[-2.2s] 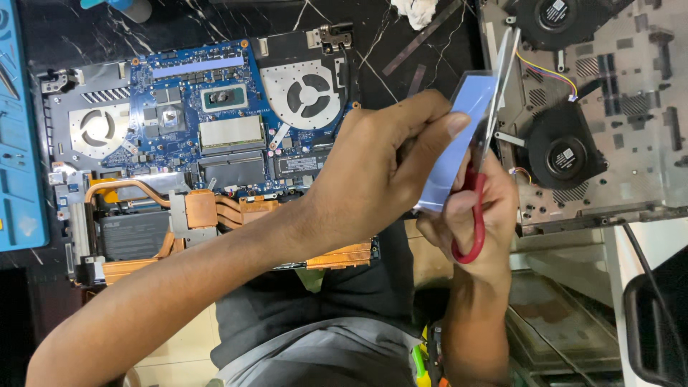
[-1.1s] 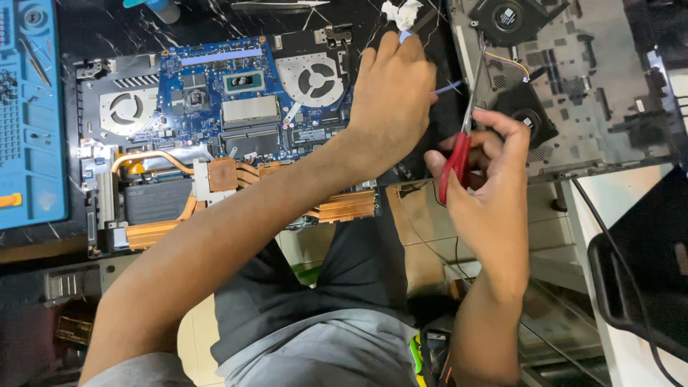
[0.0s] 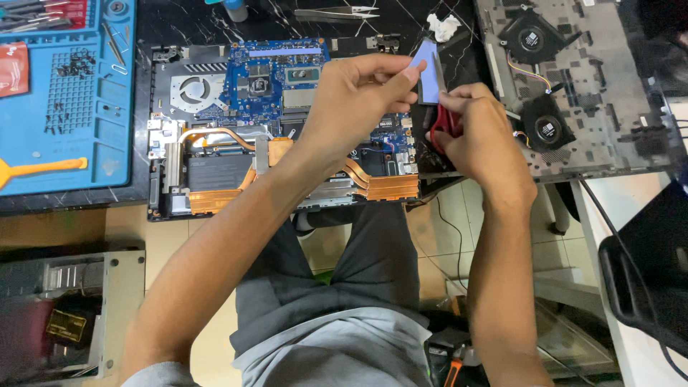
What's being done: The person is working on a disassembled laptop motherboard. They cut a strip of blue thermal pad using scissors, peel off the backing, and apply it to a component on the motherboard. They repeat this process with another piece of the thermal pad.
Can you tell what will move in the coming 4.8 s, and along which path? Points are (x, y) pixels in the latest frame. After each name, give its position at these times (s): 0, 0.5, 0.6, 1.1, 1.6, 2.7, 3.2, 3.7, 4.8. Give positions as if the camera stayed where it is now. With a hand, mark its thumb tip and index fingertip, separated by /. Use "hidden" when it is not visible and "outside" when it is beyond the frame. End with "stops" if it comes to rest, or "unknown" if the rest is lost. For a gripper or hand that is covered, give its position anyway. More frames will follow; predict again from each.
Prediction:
red-handled scissors: (445, 114) (422, 117) stops
narrow blue thermal pad strip: (419, 59) (410, 68) (410, 76) (391, 82) (317, 112) (304, 119) (307, 123) (305, 111) (306, 44)
left hand: (417, 74)/(423, 68) (403, 80)/(411, 64) (405, 87)/(416, 65) (388, 92)/(396, 68) (330, 72)/(341, 53) (310, 84)/(325, 64) (315, 90)/(329, 68) (306, 78)/(325, 58) (291, 16)/outside
right hand: (437, 135)/(440, 99) (432, 73)/(427, 62) (418, 76)/(417, 67) (398, 66)/(400, 56) (339, 50)/(343, 44) (323, 68)/(325, 64) (326, 74)/(328, 75) (323, 73)/(324, 75) (456, 112)/(468, 116)

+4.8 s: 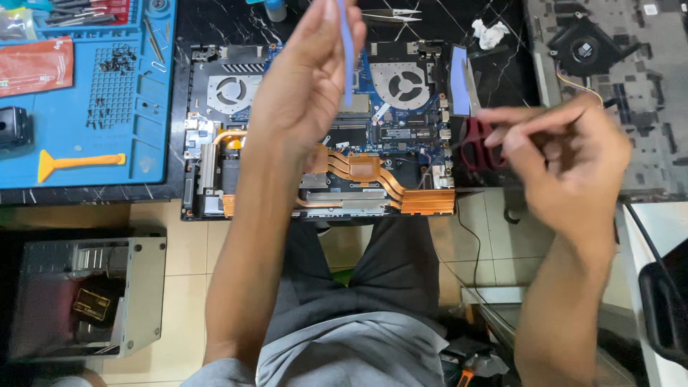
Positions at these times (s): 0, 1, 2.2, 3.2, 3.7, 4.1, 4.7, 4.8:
narrow blue thermal pad strip: (347, 52) (452, 126) (453, 99) (421, 139) (440, 103) (429, 119) (510, 89) (522, 85)
left hand: (336, 24)/outside (459, 104)/(470, 75) (448, 104)/(457, 80) (442, 101)/(450, 79) (437, 100)/(444, 78) (437, 89)/(449, 76) (504, 39)/(504, 30) (509, 24)/(510, 17)
right hand: (503, 131)/(516, 136) (474, 98)/(483, 96) (463, 91)/(469, 91) (454, 92)/(455, 86) (445, 96)/(448, 93) (449, 88)/(454, 91) (547, 94)/(552, 103) (565, 101)/(571, 112)

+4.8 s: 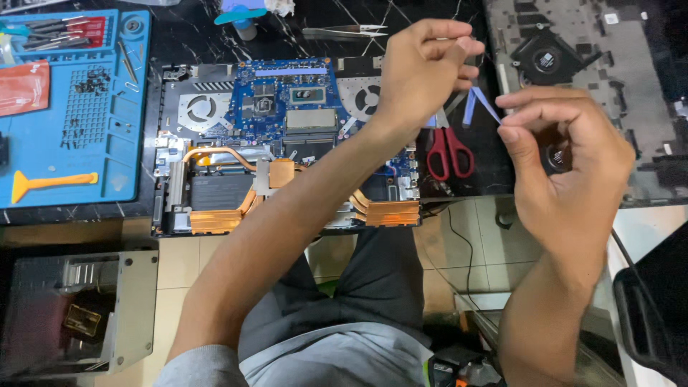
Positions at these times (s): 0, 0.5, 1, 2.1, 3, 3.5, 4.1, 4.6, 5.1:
narrow blue thermal pad strip: (475, 95) (543, 174) (485, 129) (330, 100) (271, 32) (286, 6) (283, 29) (287, 42) (283, 46)
left hand: (463, 35)/(467, 28) (467, 41)/(472, 34) (468, 45)/(481, 82) (343, 140)/(343, 116) (282, 73)/(283, 62) (266, 35)/(268, 40) (247, 45)/(248, 32) (247, 49)/(245, 43) (250, 55)/(245, 44)
right hand: (508, 111)/(516, 121) (555, 112)/(562, 117) (480, 66)/(489, 70) (323, 49)/(330, 55) outside/(313, 2) outside (318, 9)/(310, 7) (318, 32)/(322, 20) (317, 38)/(320, 30)

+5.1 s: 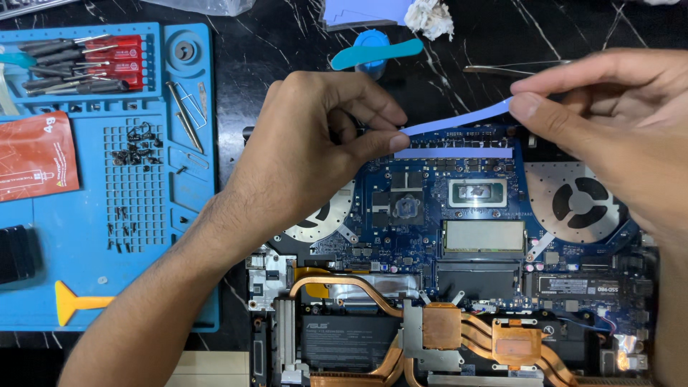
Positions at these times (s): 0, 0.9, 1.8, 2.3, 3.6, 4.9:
narrow blue thermal pad strip: (457, 120) (462, 131) (463, 146) (465, 144) (471, 151) (476, 154)
left hand: (408, 145)/(402, 126) (413, 141)/(412, 134) (422, 146)/(422, 138) (425, 144)/(427, 135) (465, 159)/(474, 147) (475, 149)/(487, 91)
right hand: (510, 102)/(515, 85) (507, 115)/(517, 103) (510, 150)/(512, 134) (515, 139)/(515, 126) (488, 156)/(482, 149) (493, 169)/(478, 123)

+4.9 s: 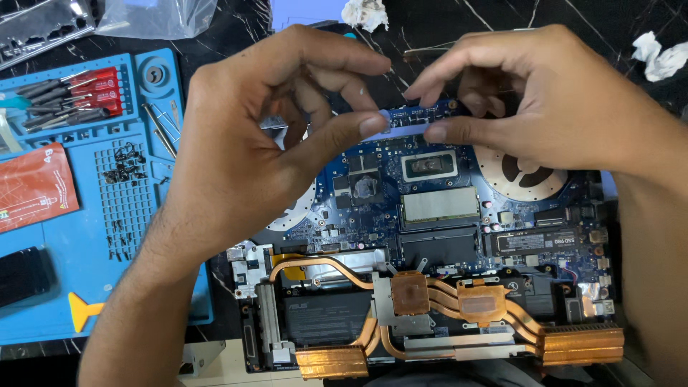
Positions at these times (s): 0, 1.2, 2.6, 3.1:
narrow blue thermal pad strip: (402, 129) (423, 105) (408, 116) (404, 116)
left hand: (384, 123)/(377, 70) (411, 92)/(410, 36) (372, 127)/(369, 92) (362, 112)/(356, 111)
right hand: (431, 143)/(413, 103) (441, 144)/(430, 130) (450, 121)/(447, 83) (449, 117)/(449, 87)

